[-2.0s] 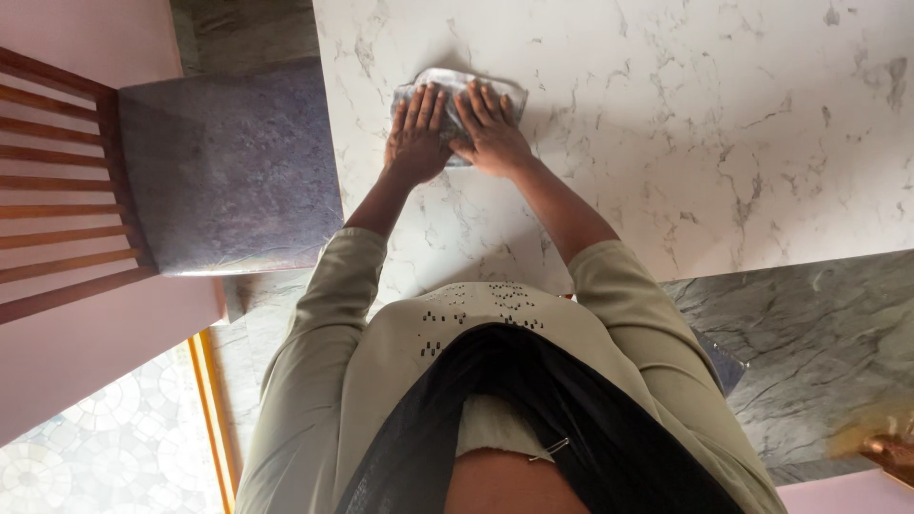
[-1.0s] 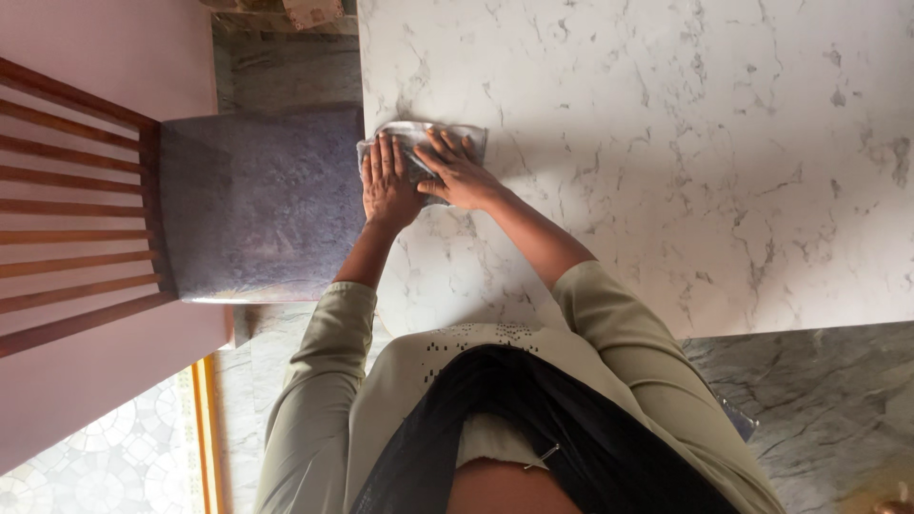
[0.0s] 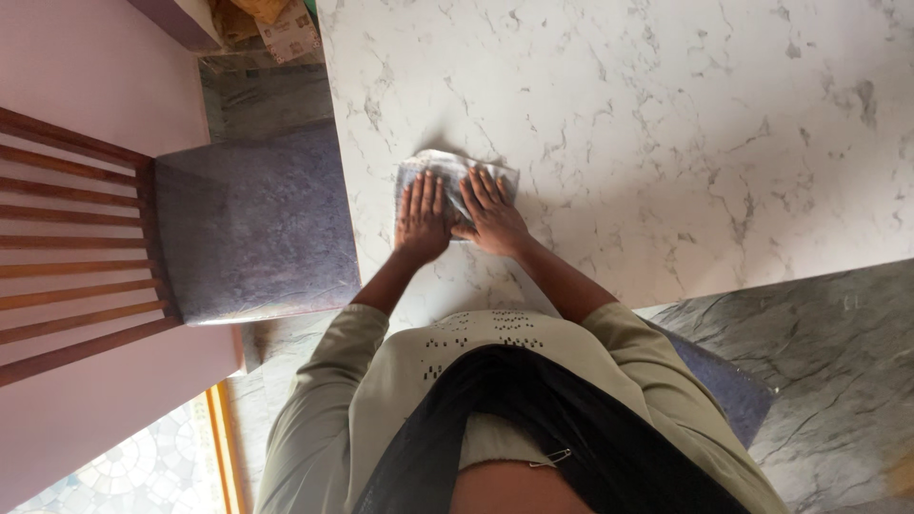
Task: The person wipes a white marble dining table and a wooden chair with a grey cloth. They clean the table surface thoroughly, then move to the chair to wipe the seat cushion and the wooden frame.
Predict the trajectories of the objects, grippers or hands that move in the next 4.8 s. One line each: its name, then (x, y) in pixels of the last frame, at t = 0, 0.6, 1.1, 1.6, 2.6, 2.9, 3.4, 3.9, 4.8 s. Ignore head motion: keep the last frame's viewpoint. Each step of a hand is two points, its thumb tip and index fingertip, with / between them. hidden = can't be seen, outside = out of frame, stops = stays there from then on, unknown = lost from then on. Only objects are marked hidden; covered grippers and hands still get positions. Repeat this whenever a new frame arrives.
grey cloth: (454, 196) (470, 245) (483, 205) (496, 172) (442, 246) (423, 207) (422, 215) (431, 295) (409, 188)
left hand: (455, 214)/(437, 179) (466, 257)/(460, 223) (478, 211)/(474, 176) (494, 175)/(485, 141) (442, 263)/(423, 232) (425, 221)/(405, 193) (422, 228)/(400, 199) (434, 320)/(414, 287) (416, 202)/(394, 168)
right hand: (453, 229)/(465, 178) (469, 250)/(476, 222) (478, 203)/(485, 173) (498, 165)/(498, 137) (443, 252)/(437, 222) (425, 211)/(414, 180) (424, 219)/(413, 190) (435, 310)/(424, 281) (416, 196)/(403, 164)

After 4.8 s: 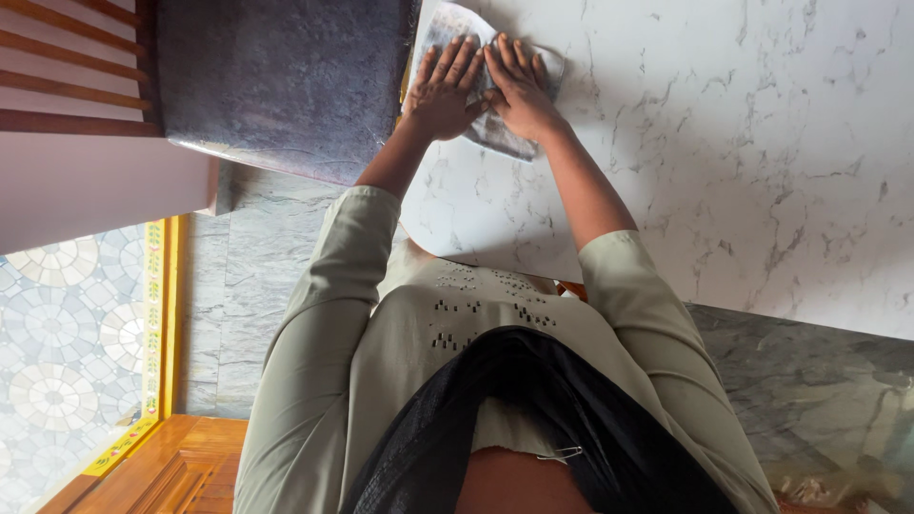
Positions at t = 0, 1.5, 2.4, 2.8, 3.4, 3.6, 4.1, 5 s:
grey cloth: (486, 81) (576, 116) (565, 197) (603, 194) (603, 234) (606, 229) (695, 210) (609, 196)
left hand: (489, 101)/(479, 50) (581, 146)/(583, 94) (545, 215)/(560, 181) (596, 219)/(605, 181) (587, 270)/(591, 234) (599, 265)/(603, 228) (692, 245)/(698, 208) (609, 245)/(599, 203)
right hand: (488, 94)/(489, 49) (575, 141)/(598, 98) (551, 209)/(580, 184) (596, 209)/(618, 182) (592, 263)/(606, 229) (604, 257)/(618, 224) (693, 233)/(710, 206) (605, 227)/(613, 195)

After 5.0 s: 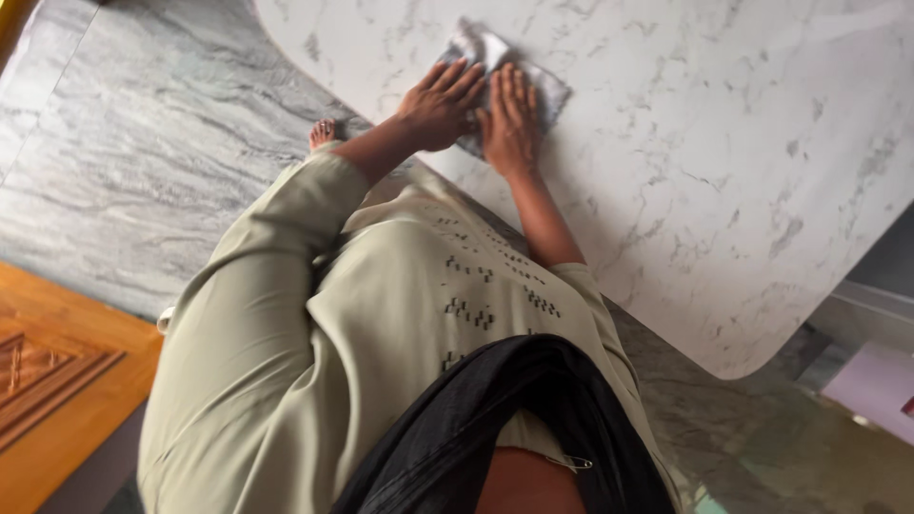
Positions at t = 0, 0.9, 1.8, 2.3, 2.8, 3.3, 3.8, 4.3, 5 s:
grey cloth: (498, 89) (380, 38) (331, 14) outside outside outside outside outside outside
left hand: (476, 129)/(482, 78) (338, 79)/(344, 27) (286, 47)/outside outside outside outside outside outside outside
right hand: (479, 107)/(498, 71) (352, 68)/(376, 31) (293, 33)/outside outside outside outside outside outside outside

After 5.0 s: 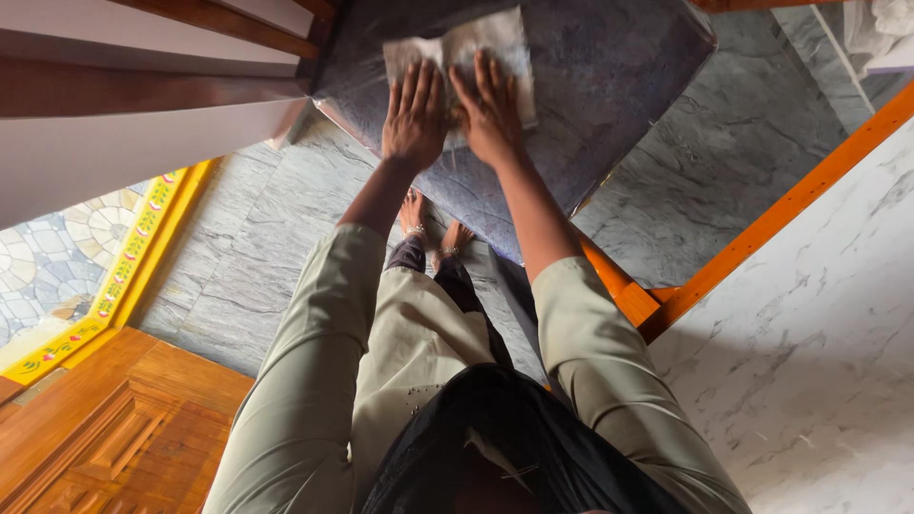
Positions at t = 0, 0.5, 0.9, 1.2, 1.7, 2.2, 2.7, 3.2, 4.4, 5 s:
grey cloth: (460, 77) (486, 131) (444, 66) (483, 18) (470, 29) outside (603, 53) (507, 133) (391, 78) (426, 142)
left hand: (448, 113)/(435, 70) (470, 157)/(466, 117) (429, 111)/(424, 64) (465, 53)/(468, 0) (457, 78)/(447, 31) outside (579, 78)/(592, 43) (474, 154)/(485, 121) (402, 134)/(353, 67) (397, 184)/(401, 151)
right hand: (460, 103)/(454, 64) (472, 152)/(487, 117) (437, 105)/(436, 63) (472, 53)/(479, 5) (462, 69)/(464, 28) outside (581, 71)/(610, 45) (483, 147)/(501, 117) (395, 121)/(380, 71) (423, 177)/(412, 148)

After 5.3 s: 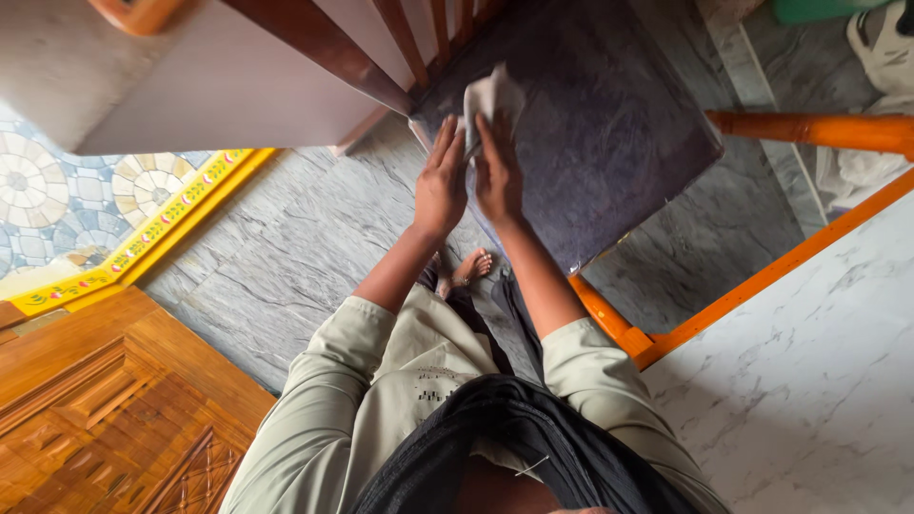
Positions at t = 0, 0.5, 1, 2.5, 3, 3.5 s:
grey cloth: (491, 109) outside outside outside outside outside
left hand: (458, 162)/(462, 127) outside outside unknown
right hand: (479, 153)/(484, 116) outside outside outside outside outside

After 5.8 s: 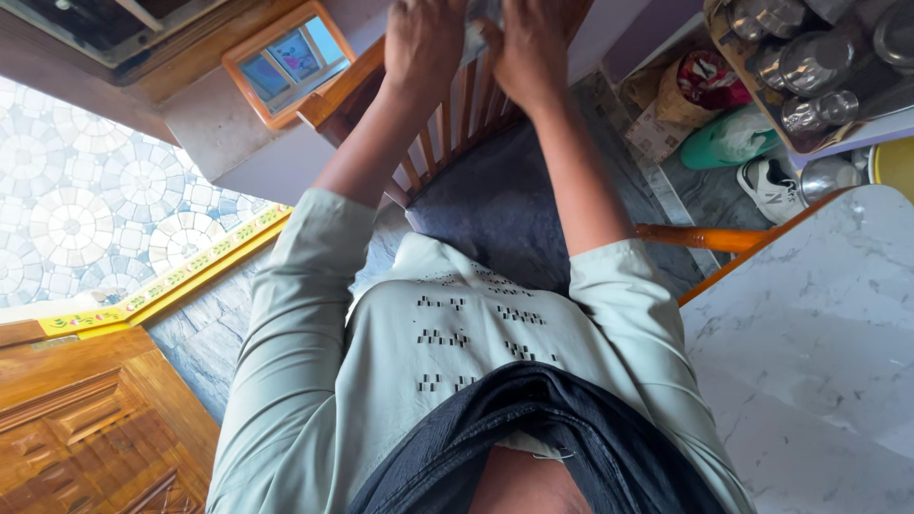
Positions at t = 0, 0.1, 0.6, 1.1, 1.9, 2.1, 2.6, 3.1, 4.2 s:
grey cloth: (478, 26) (447, 37) (411, 30) (369, 99) (377, 155) (405, 106) (390, 141) (450, 78) (479, 47)
left hand: (437, 24)/outside (417, 42)/outside (391, 56)/(378, 9) (345, 136)/(329, 72) (377, 174)/(389, 136) (374, 148)/(389, 100) (383, 165)/(403, 125) (419, 111)/(432, 64) (431, 74)/(460, 23)
right hand: (468, 31)/outside (445, 44)/outside (425, 51)/outside (353, 146)/(379, 87) (388, 178)/(394, 133) (386, 153)/(398, 102) (391, 169)/(399, 126) (433, 95)/(459, 57) (455, 74)/(463, 48)

